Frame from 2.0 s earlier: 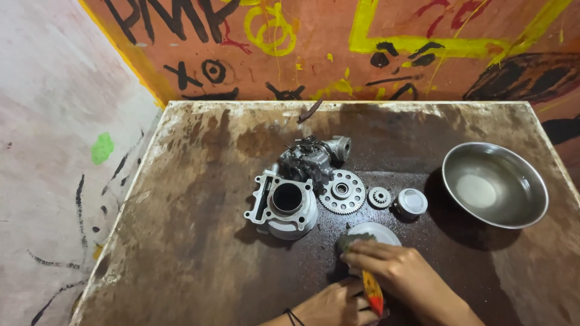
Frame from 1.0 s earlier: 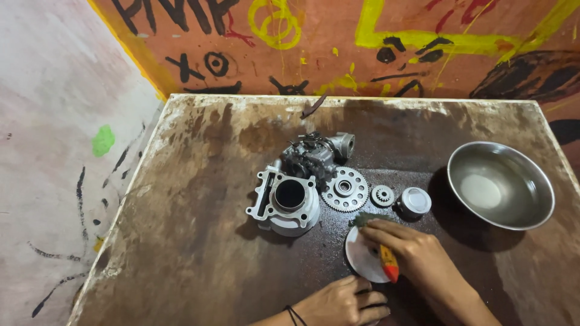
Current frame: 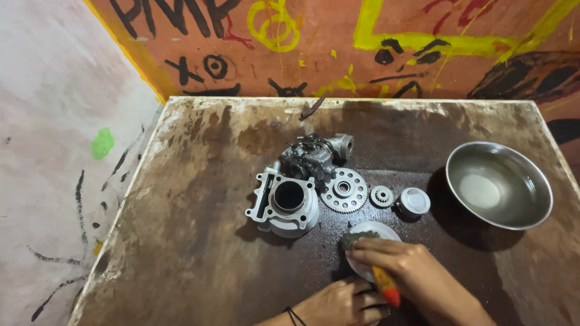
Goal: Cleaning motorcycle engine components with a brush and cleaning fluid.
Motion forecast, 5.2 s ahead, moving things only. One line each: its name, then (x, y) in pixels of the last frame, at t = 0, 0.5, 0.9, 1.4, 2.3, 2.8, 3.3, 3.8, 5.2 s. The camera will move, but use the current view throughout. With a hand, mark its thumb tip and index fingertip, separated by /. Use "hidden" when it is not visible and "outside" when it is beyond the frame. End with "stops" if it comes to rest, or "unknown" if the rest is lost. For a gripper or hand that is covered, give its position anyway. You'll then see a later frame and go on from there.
paintbrush with red-tipped yellow handle: (374, 267) (389, 246) (385, 250) (377, 279) (377, 262) (396, 279) (407, 254) stops
right hand: (382, 271)/(356, 248) (392, 262)/(365, 234) (387, 263)/(361, 236) (382, 284)/(354, 259) (384, 289)/(358, 256) (394, 289)/(379, 272) (396, 262)/(385, 246) stops

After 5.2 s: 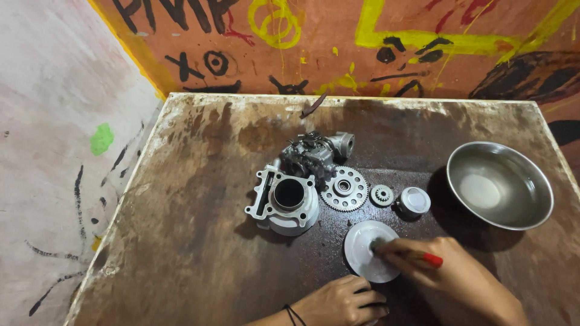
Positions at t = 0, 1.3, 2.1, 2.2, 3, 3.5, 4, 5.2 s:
paintbrush with red-tipped yellow handle: (406, 252) (386, 251) (389, 242) (391, 241) (550, 188) (534, 180) (533, 181) (462, 225)
left hand: (376, 321)/(383, 311) (373, 320)/(381, 309) (373, 321)/(380, 309) (374, 321)/(382, 309) (375, 292)/(381, 245) (378, 288)/(379, 229) (384, 262)/(386, 237) (382, 265)/(369, 214)
right hand: (394, 258)/(382, 241) (384, 259)/(375, 242) (383, 260)/(373, 248) (384, 254)/(378, 242) (547, 182)/(546, 171) (521, 170)/(524, 169) (517, 171)/(521, 167) (442, 236)/(432, 214)

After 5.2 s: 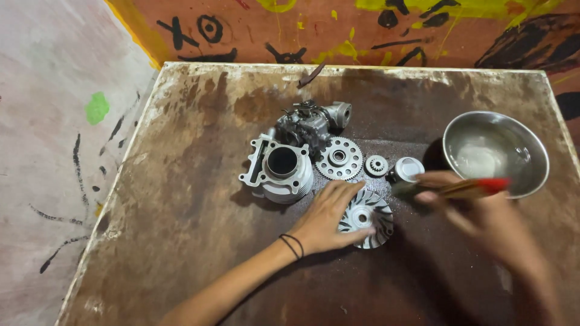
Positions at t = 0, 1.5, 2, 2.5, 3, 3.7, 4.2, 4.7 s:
paintbrush with red-tipped yellow handle: (449, 189) (366, 235) (356, 247) (382, 235) (376, 242) (392, 218) (399, 213) (401, 205)
left hand: (371, 230)/(361, 183) (353, 258)/(351, 183) (356, 255)/(352, 181) (354, 254)/(361, 197) (351, 253)/(359, 215) (351, 244)/(349, 220) stops
right hand: (429, 200)/(421, 180) (358, 242)/(347, 227) (361, 257)/(344, 240) (373, 246)/(365, 242) (374, 253)/(366, 246) (384, 235)/(372, 224) (382, 227)/(377, 219) (390, 217)/(384, 205)

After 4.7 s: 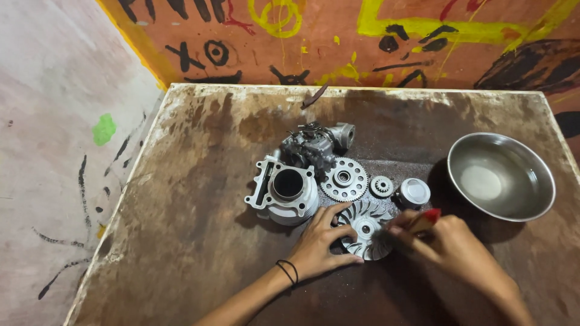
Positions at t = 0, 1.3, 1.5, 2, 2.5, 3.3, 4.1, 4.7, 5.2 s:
paintbrush with red-tipped yellow handle: (408, 226) (391, 250) (403, 230) (396, 241) (396, 241) (403, 236) (393, 241) (399, 237) (398, 237)
right hand: (397, 239)/(391, 227) (387, 261)/(375, 245) (396, 248)/(385, 229) (395, 254)/(381, 238) (389, 254)/(384, 238) (390, 248)/(383, 236) (389, 253)/(382, 243) (391, 252)/(379, 238) (389, 246)/(382, 233)

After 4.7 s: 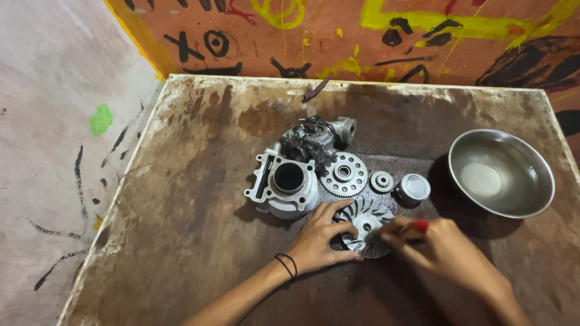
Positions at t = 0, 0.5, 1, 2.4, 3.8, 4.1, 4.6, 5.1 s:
paintbrush with red-tipped yellow handle: (399, 232) (398, 232) (382, 249) (386, 251) (400, 225) (398, 231) (383, 250) (400, 223)
right hand: (391, 246)/(379, 233) (389, 240)/(382, 228) (378, 262)/(370, 244) (382, 262)/(371, 246) (394, 243)/(388, 231) (389, 243)/(383, 230) (383, 261)/(372, 244) (391, 241)/(383, 225)

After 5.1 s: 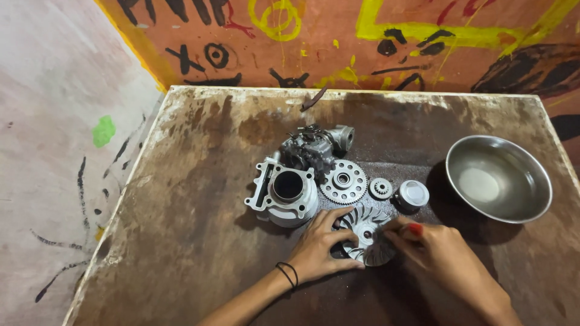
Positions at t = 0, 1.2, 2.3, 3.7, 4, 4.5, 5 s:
paintbrush with red-tipped yellow handle: (399, 231) (387, 251) (392, 238) (382, 260) (385, 253) (391, 247) (387, 257)
right hand: (390, 249)/(382, 232) (386, 262)/(374, 244) (383, 256)/(373, 238) (383, 268)/(372, 251) (385, 265)/(376, 249) (388, 262)/(380, 246) (385, 267)/(377, 251)

